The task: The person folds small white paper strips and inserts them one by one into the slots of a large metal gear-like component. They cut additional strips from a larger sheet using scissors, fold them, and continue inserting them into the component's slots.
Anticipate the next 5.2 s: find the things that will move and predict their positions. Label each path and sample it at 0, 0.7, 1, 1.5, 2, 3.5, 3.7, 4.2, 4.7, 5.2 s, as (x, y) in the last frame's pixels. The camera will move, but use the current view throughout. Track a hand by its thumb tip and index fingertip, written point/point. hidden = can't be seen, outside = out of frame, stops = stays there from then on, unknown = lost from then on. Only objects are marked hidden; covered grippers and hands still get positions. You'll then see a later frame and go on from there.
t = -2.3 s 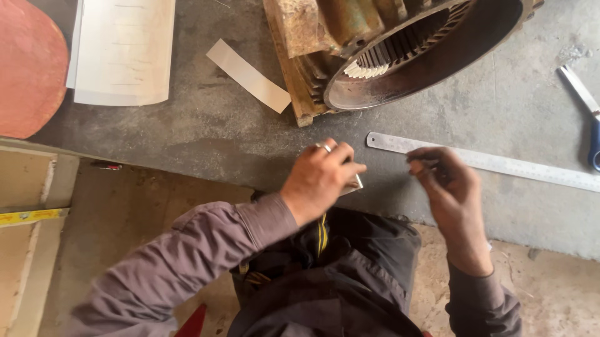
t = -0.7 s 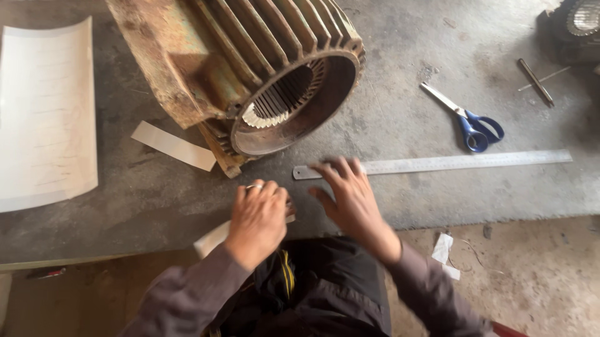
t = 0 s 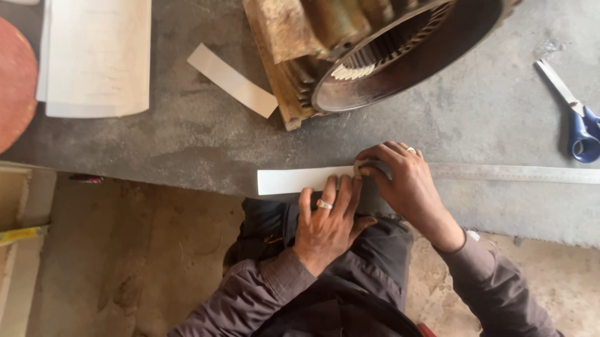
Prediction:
white paper strip: (309, 180) (303, 174) (310, 171) (313, 171) (314, 174) (372, 228) (381, 232) (351, 236) (370, 222) (378, 228)
steel ruler: (502, 173) (491, 171) (510, 175) (499, 175) (494, 189) (524, 176) stops
left hand: (374, 221)/(353, 178) (365, 226)/(349, 184) (373, 222)/(354, 178) (361, 222)/(350, 178) (360, 222)/(349, 177) (380, 253)/(368, 200) (374, 260)/(372, 208) (343, 242)/(334, 193) (331, 235)/(320, 195) (354, 255)/(343, 205)
right hand: (365, 168)/(362, 157) (361, 155)/(357, 154) (362, 169)/(361, 158) (368, 171)/(363, 160) (373, 201)/(361, 192) (375, 238)/(385, 237) (357, 249)/(365, 238) (364, 239)/(361, 233) (379, 233)/(381, 229) (347, 255)/(351, 235)

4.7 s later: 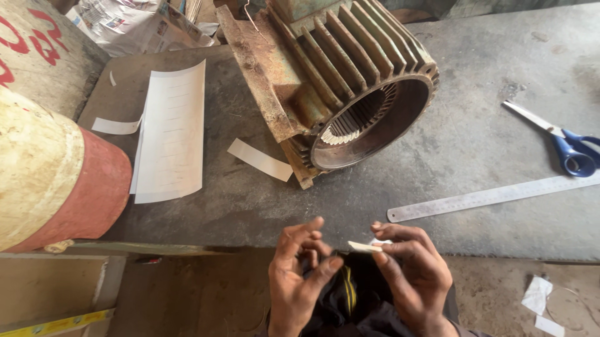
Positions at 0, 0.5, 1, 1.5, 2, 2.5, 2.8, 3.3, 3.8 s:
white paper strip: (369, 246) (374, 249) (360, 262) (358, 266) (357, 260) (353, 258) (353, 248) (355, 246) (382, 167)
left hand: (339, 262)/(327, 229) (356, 273)/(345, 234) (353, 283)/(343, 243) (344, 283)/(336, 240) (337, 277)/(339, 238) (332, 265)/(335, 245) (332, 262)/(333, 235) (328, 241)/(333, 232) (309, 211)/(307, 194)
right hand: (378, 255)/(379, 252) (353, 275)/(352, 256) (350, 280)/(355, 251) (347, 287)/(354, 248) (347, 280)/(355, 241) (338, 273)/(348, 237) (343, 251)/(347, 231) (339, 246)/(343, 228) (369, 165)/(375, 158)

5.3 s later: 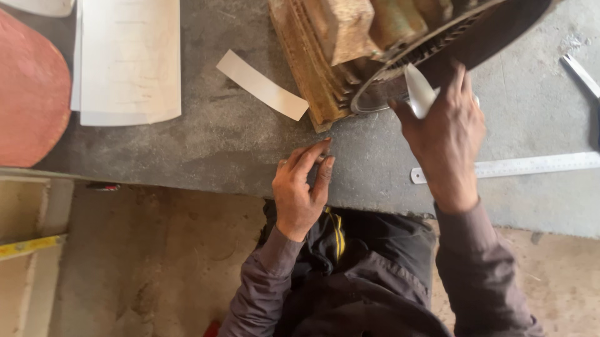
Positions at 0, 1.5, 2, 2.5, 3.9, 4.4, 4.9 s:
white paper strip: (422, 93) (418, 79) (420, 79) (416, 74) hidden hidden hidden
left hand: (332, 159)/(328, 142) (341, 159)/(337, 144) (342, 161)/(339, 146) (343, 158)/(339, 144) (342, 158)/(340, 145) (343, 156)/(339, 142) (343, 154)/(338, 140)
right hand: (399, 102)/(448, 70) (416, 82)/(422, 74) (419, 91)/(433, 74) (421, 82)/(429, 72) (413, 47)/(411, 42) unknown

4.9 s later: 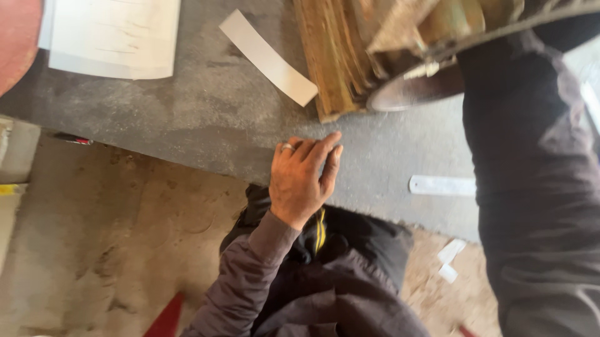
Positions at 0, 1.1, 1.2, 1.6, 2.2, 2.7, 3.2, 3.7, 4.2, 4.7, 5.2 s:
white paper strip: (266, 59) (266, 59) (271, 60) (297, 100) (369, 234) (372, 232) (378, 232) (379, 237) (376, 239) (376, 225) (374, 235)
left hand: (340, 149)/(337, 133) (295, 107)/(289, 92) (286, 108)/(281, 99) (273, 130)/(271, 119) (378, 208)/(381, 193) (380, 213)/(381, 196) (377, 214)/(382, 199) (380, 213)/(378, 201) (382, 216)/(378, 208) (380, 218)/(375, 210) (372, 217)/(374, 216)

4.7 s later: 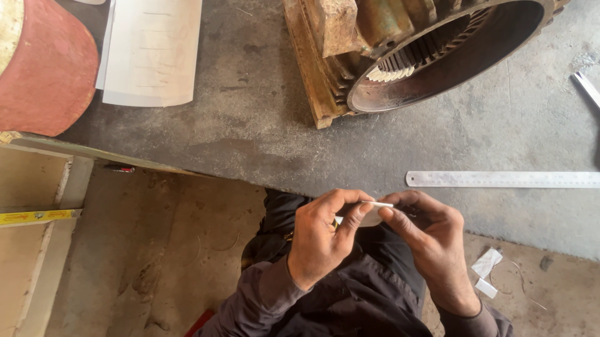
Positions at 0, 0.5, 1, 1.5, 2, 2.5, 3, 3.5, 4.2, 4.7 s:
white paper strip: (370, 216) (371, 227) (374, 200) (421, 180) (370, 181) (376, 179) (401, 180) (416, 170) (387, 169) (392, 162)
left hand: (370, 206)/(367, 201) (366, 209)/(370, 209) (324, 189)/(332, 180) (320, 184)/(330, 158) (318, 173)/(334, 148) (335, 180)/(342, 164) (333, 179)/(339, 168) (338, 179)/(346, 167) (331, 170)/(338, 160) (335, 175)/(344, 161)
right hand: (386, 211)/(383, 204) (392, 213)/(386, 211) (409, 225)/(405, 220) (463, 176)/(461, 171) (398, 194)/(400, 186) (402, 193)/(400, 188) (417, 201)/(412, 194) (435, 185)/(427, 179) (396, 193)/(390, 186) (410, 180)/(401, 174)

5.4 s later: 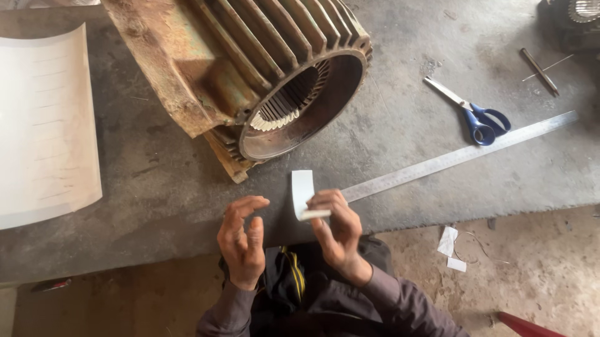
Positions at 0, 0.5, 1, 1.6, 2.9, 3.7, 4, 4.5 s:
white paper strip: (303, 198) (310, 193) (309, 202) (305, 208) (310, 256) (295, 238) (298, 234) (299, 233)
left hand: (256, 220)/(262, 205) (247, 211)/(254, 195) (241, 228)/(247, 212) (247, 212)/(256, 194) (296, 218)/(296, 209) (286, 205)/(285, 196) (288, 206)/(288, 200) (290, 210)/(290, 203)
right hand: (315, 216)/(312, 212) (331, 202)/(323, 197) (322, 226)/(317, 221) (324, 232)/(319, 227) (315, 214)/(313, 205) (302, 203)/(304, 198) (300, 205)/(300, 197) (303, 205)/(304, 202)

